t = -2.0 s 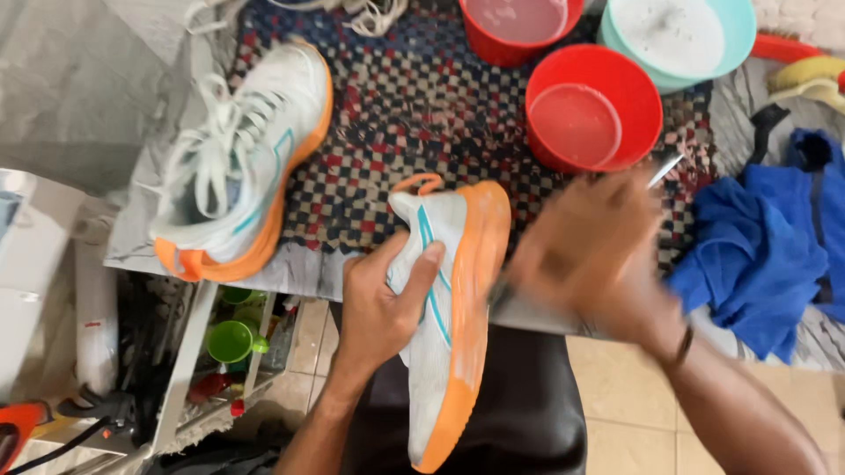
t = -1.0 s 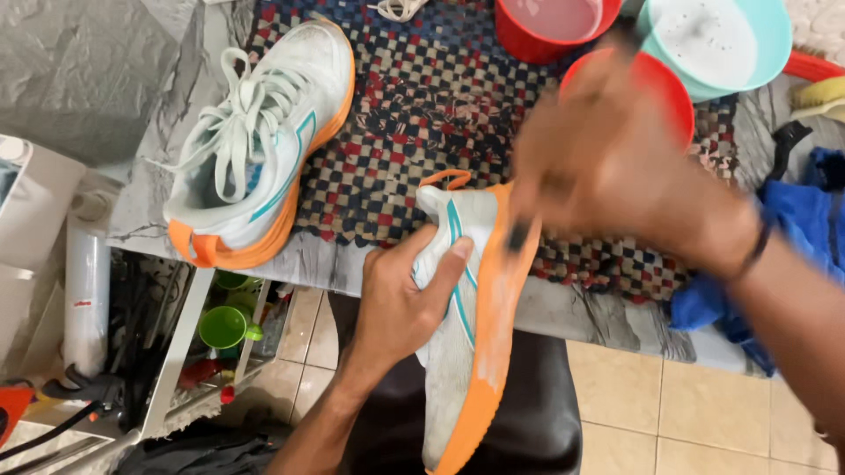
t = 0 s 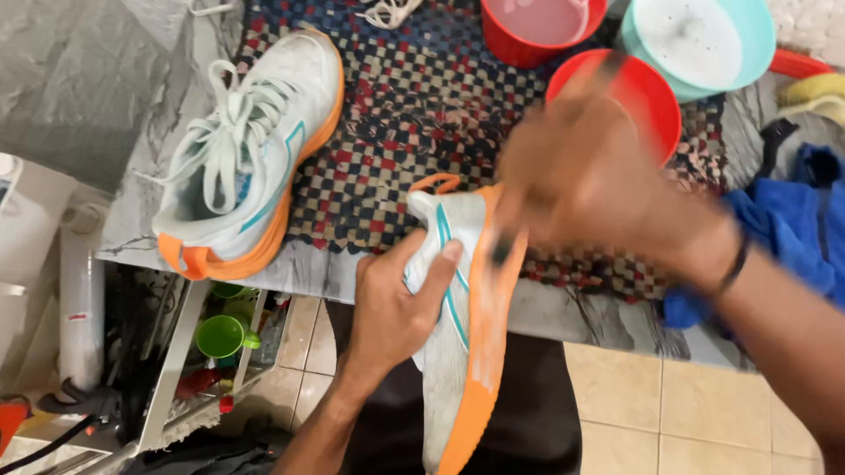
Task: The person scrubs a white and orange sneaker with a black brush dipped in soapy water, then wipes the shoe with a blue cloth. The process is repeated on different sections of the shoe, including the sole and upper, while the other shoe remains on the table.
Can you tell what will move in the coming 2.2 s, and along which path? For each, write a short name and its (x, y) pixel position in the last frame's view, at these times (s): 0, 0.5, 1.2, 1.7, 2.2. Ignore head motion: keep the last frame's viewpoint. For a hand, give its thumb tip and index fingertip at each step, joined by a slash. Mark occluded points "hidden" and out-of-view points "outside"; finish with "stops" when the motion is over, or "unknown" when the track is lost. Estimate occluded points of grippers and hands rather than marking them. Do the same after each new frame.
white and orange sneaker without laces: (465, 323) (474, 320) (479, 318) (467, 334) (443, 328)
black scrubbing brush: (552, 165) (761, 154) (785, 193) stops
blue wiping cloth: (779, 248) (779, 248) outside (634, 252) (464, 359)
left hand: (457, 258)/(439, 287) (464, 258)/(448, 284) (466, 260)/(430, 299) (457, 261)/(421, 301) (446, 257)/(425, 284)
right hand: (494, 207)/(523, 224) (819, 133)/(781, 164) (832, 325)/outside (622, 279)/(635, 210) (494, 430)/(479, 366)

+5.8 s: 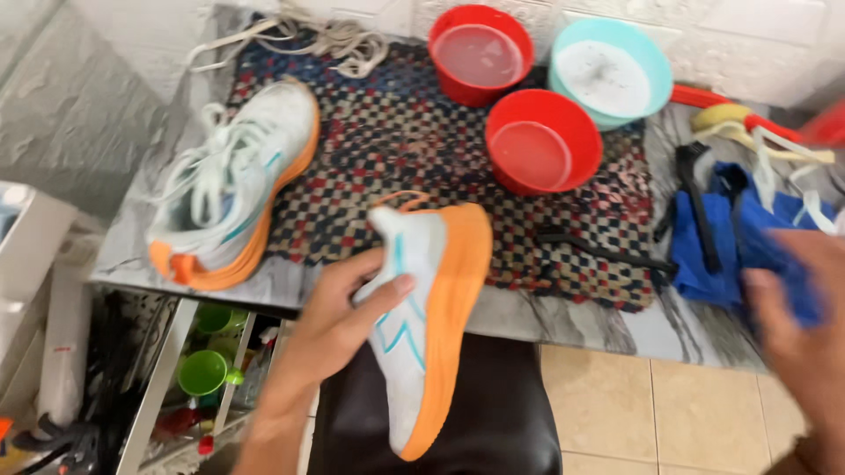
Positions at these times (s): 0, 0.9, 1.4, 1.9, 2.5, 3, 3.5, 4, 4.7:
white and orange sneaker without laces: (425, 323) (434, 304) (445, 303) (446, 296) (448, 294) (450, 303) (447, 304) (445, 308) (455, 312)
black scrubbing brush: (697, 208) (712, 188) (720, 62) (661, 72) outside (717, 9) (534, 8) (601, 97) (594, 136)
left hand: (413, 286)/(403, 305) (436, 236)/(403, 277) (448, 235)/(414, 277) (448, 238)/(410, 281) (449, 239)/(413, 282) (453, 238)/(414, 285) (459, 238)/(436, 281) (455, 236)/(422, 283) (461, 238)/(421, 283)

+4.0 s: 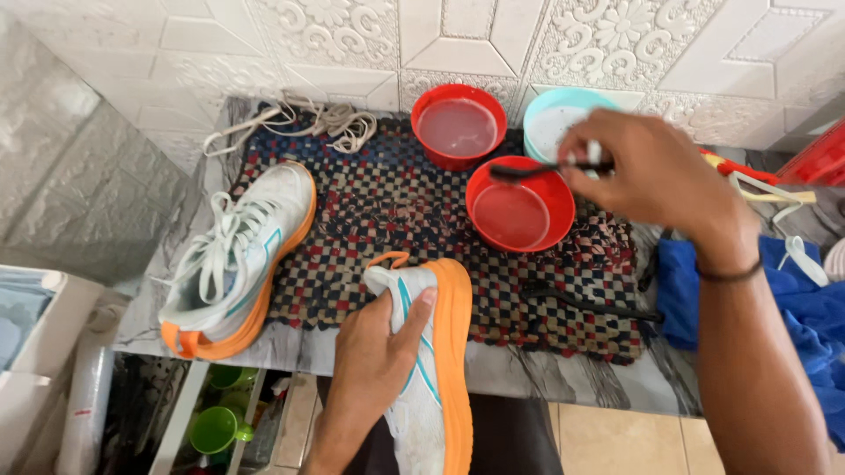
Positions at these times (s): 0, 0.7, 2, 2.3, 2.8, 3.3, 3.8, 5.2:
white and orange sneaker without laces: (425, 369) (435, 373) (406, 424) (406, 429) (411, 425) (411, 427) (411, 422) (424, 414)
black scrubbing brush: (554, 168) (564, 203) (535, 227) (542, 222) (546, 224) (544, 224) (548, 224) (512, 327)
left hand: (431, 300)/(404, 345) (437, 302)/(403, 346) (400, 384)/(385, 413) (416, 364)/(377, 418) (415, 367)/(374, 418) (415, 367)/(373, 415) (415, 365)/(372, 415) (430, 378)/(385, 428)
right hand: (572, 173)/(565, 167) (571, 210)/(567, 200) (562, 222)/(564, 213) (565, 217)/(568, 211) (563, 221)/(564, 212) (562, 223)/(562, 211) (559, 223)/(561, 210) (567, 301)/(546, 306)

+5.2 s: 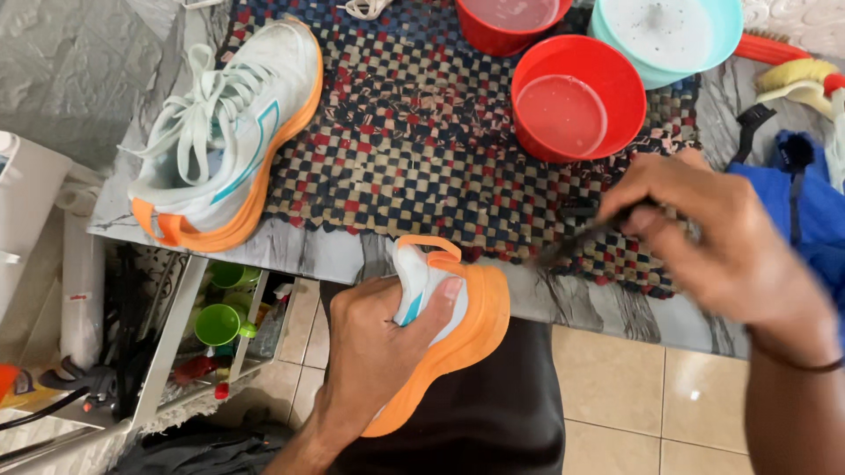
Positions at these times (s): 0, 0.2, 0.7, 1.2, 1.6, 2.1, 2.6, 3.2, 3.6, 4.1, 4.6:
black scrubbing brush: (597, 231) (590, 251) (567, 251) (574, 242) (542, 265) (542, 233) (564, 212) (533, 272) (535, 247) (509, 269) (557, 289)
left hand: (453, 292)/(396, 340) (457, 295)/(396, 341) (456, 284)/(404, 331) (455, 283)/(408, 331) (465, 294)/(423, 337) (464, 293)/(421, 339) (462, 291)/(421, 338) (459, 303)/(415, 343) (451, 325)/(420, 345) (455, 331)/(426, 341) (444, 321)/(411, 345)
right hand: (634, 217)/(603, 221) (560, 224)/(598, 259) (547, 254)/(580, 283) (538, 278)/(572, 224) (513, 248)/(542, 284) (501, 233)/(544, 267) (527, 231)/(541, 256) (504, 250)/(532, 279) (504, 254)/(520, 287) (476, 250)/(509, 284) (524, 273)/(553, 304)

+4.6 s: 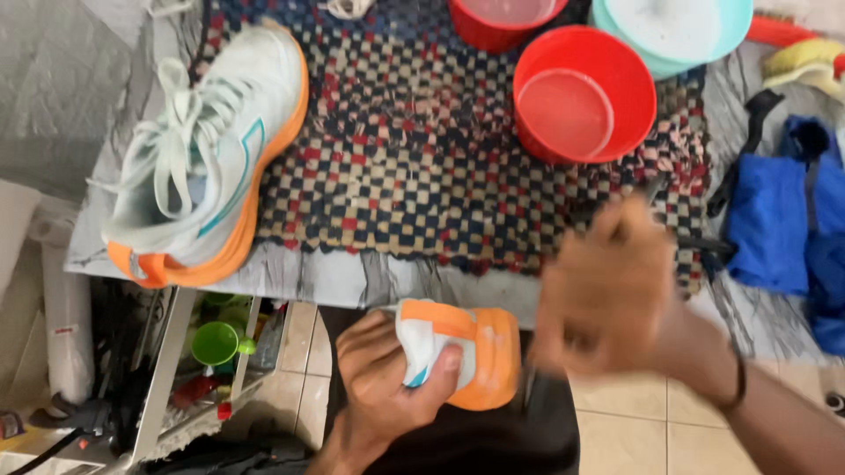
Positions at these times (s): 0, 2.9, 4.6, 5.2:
black scrubbing brush: (581, 310) (605, 228) (555, 266) (746, 193)
left hand: (459, 349)/(424, 374) (450, 230)/(421, 301) (460, 240)/(443, 296) (450, 234)/(402, 299)
right hand: (544, 294)/(577, 325) (636, 183)/(649, 245) (495, 318)/(519, 337) (782, 215)/(760, 181)

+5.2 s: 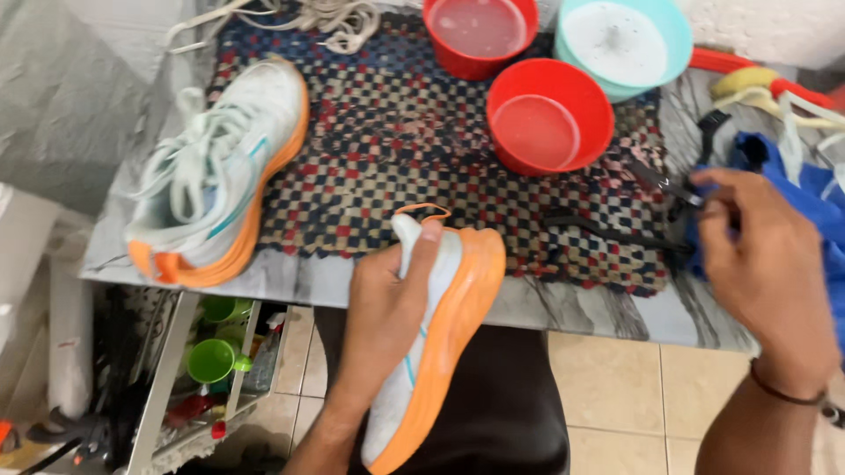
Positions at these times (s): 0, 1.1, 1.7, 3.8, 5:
white and orange sneaker without laces: (430, 336) (455, 336) (452, 333) (446, 334) (463, 342)
black scrubbing brush: (687, 195) (634, 247) stops
blue wiping cloth: (825, 270) hidden (496, 376) (489, 453) (525, 398)
left hand: (436, 235)/(395, 293) (447, 268)/(402, 320) (439, 268)/(409, 322) (442, 248)/(396, 299) (443, 297)/(420, 339)

